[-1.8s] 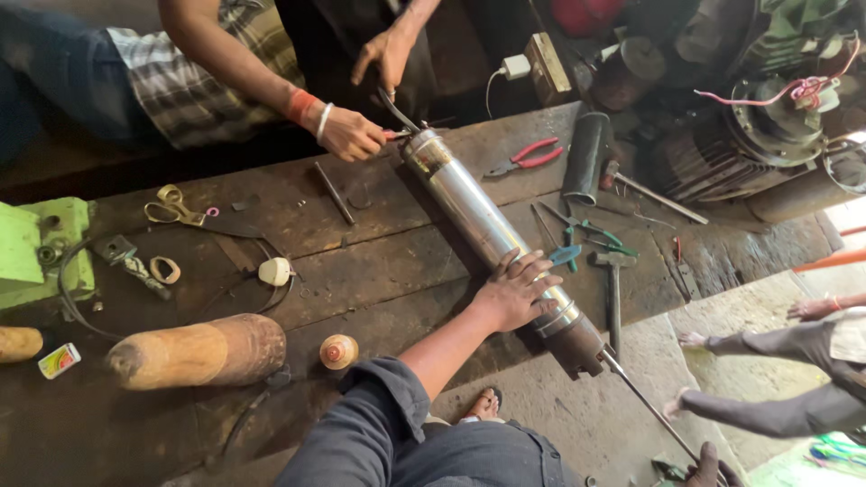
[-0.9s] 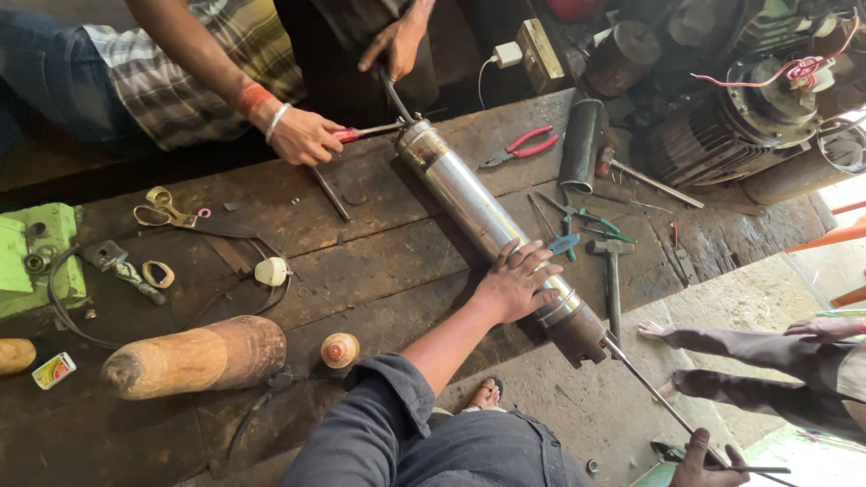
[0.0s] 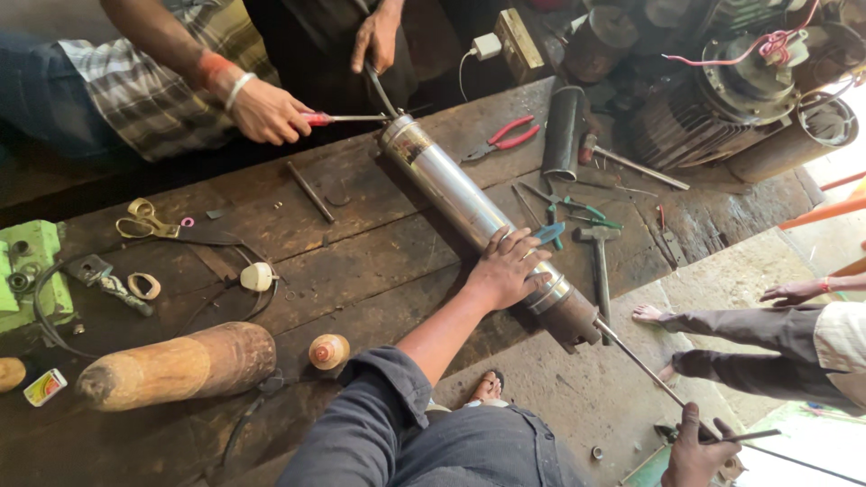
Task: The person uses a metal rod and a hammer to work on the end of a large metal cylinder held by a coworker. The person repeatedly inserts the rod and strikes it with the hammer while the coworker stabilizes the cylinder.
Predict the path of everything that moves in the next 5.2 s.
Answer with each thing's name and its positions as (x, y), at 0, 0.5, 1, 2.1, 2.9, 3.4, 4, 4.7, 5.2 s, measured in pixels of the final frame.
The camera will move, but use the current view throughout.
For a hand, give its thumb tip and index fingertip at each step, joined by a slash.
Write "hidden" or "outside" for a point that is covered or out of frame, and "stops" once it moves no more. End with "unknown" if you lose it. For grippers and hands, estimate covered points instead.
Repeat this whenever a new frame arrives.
T-handle metal socket wrench rod: (659, 381) (658, 382) (658, 385) (640, 416) (612, 392) (613, 399) (664, 426) (657, 421) (656, 412)
left hand: (546, 281)/(546, 252) (547, 281)/(546, 253) (544, 284)/(545, 256) (550, 302)/(553, 278) outside/(788, 461) (766, 450)/(753, 420) (724, 469)/(685, 451) (707, 461)/(681, 450) (679, 475)/(723, 471)
right hand: (692, 401)/(719, 418) (692, 401)/(719, 418) (693, 405)/(719, 420) (673, 457)/(692, 466) (669, 451)/(652, 442) (666, 445)/(670, 460) outside/(767, 473) (700, 482)/(706, 473) (681, 465)/(685, 451)

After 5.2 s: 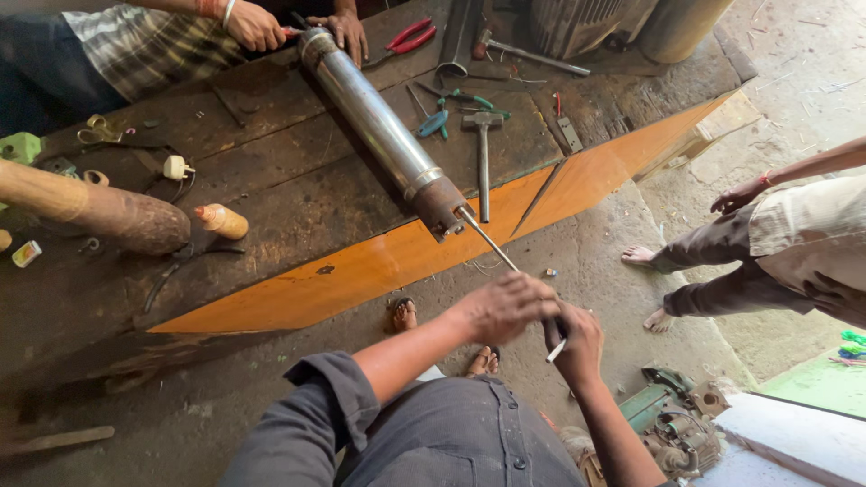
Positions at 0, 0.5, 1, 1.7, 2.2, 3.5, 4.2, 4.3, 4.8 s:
T-handle metal socket wrench rod: (511, 266) (509, 273) (508, 282) (504, 284) (510, 294) (486, 294) (481, 295) (483, 291) (475, 304)
left hand: (527, 321)/(558, 307) (574, 358)/(589, 337) (570, 357)/(584, 343) (574, 358)/(572, 348) (589, 360)/(586, 329) (456, 258)/(458, 255) (574, 405)/(588, 371) (591, 386)/(588, 363) (604, 346)/(583, 325)
right hand: (545, 320)/(549, 307) (542, 333)/(550, 319) (544, 343)/(551, 334) (563, 356)/(543, 341) (545, 333)/(535, 325) (505, 329)/(509, 311) (514, 332)/(506, 315) (500, 337)/(495, 321) (515, 340)/(505, 351)

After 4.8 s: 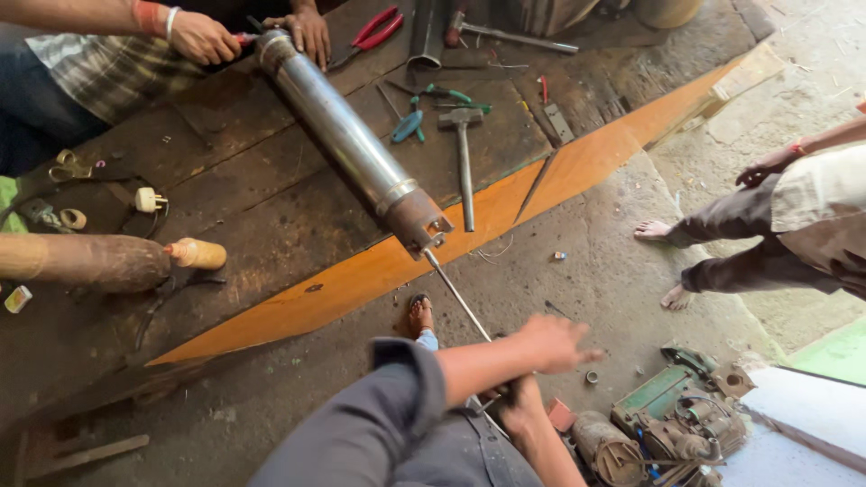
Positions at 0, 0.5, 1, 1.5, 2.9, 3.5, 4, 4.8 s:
T-handle metal socket wrench rod: (467, 311) (474, 305) (464, 304) (473, 302) (475, 312) (460, 302) (475, 344) (374, 128)
steel hammer with metal handle: (464, 160) (464, 160) (464, 160) (464, 160) (464, 160) (464, 160) (464, 160) (474, 207)
left hand: (601, 356)/(580, 330) (508, 316)/(508, 299) (504, 380)/(528, 375) (570, 366)/(547, 358) (513, 407)/(537, 392) (547, 385)/(536, 380) (466, 353)/(457, 342) (368, 203)/(368, 148)
right hand: (509, 347)/(499, 359) (521, 379)/(535, 353) (495, 362)/(499, 341) (516, 347)/(511, 357) (501, 366)/(507, 349) (497, 366)/(491, 358) (546, 358)/(510, 356) (468, 248)/(469, 255)

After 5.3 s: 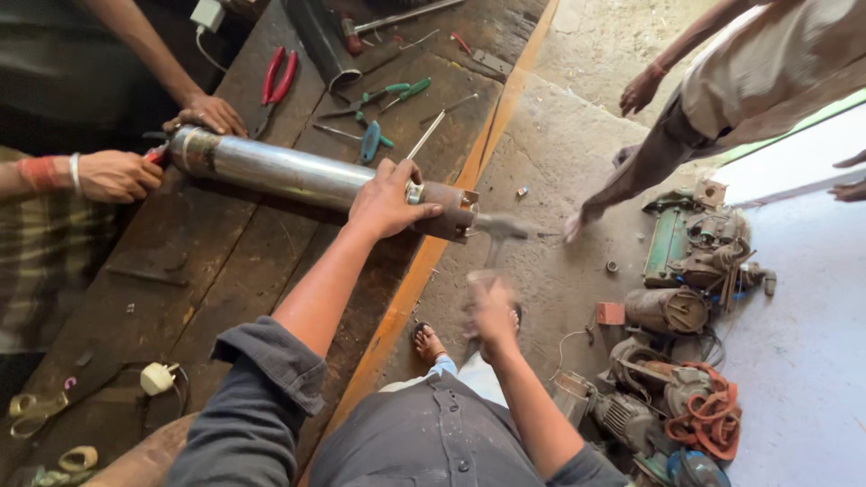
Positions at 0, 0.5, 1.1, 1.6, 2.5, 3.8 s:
T-handle metal socket wrench rod: (422, 141) (424, 142) (426, 136) (427, 136) (437, 125) (451, 131)
steel hammer with metal handle: (492, 260) (518, 264) (583, 275) (527, 266) (529, 285) (592, 272)
left hand: (437, 213)/(412, 180) (433, 209)/(410, 179) (435, 209)/(412, 182) (438, 204)/(412, 176) (456, 196)/(433, 162) (487, 183)/(460, 139)
right hand: (498, 270)/(497, 286) (505, 274)/(512, 285) (560, 278)/(554, 289) (510, 276)/(514, 278) (527, 294)/(532, 300) (590, 269)/(590, 264)

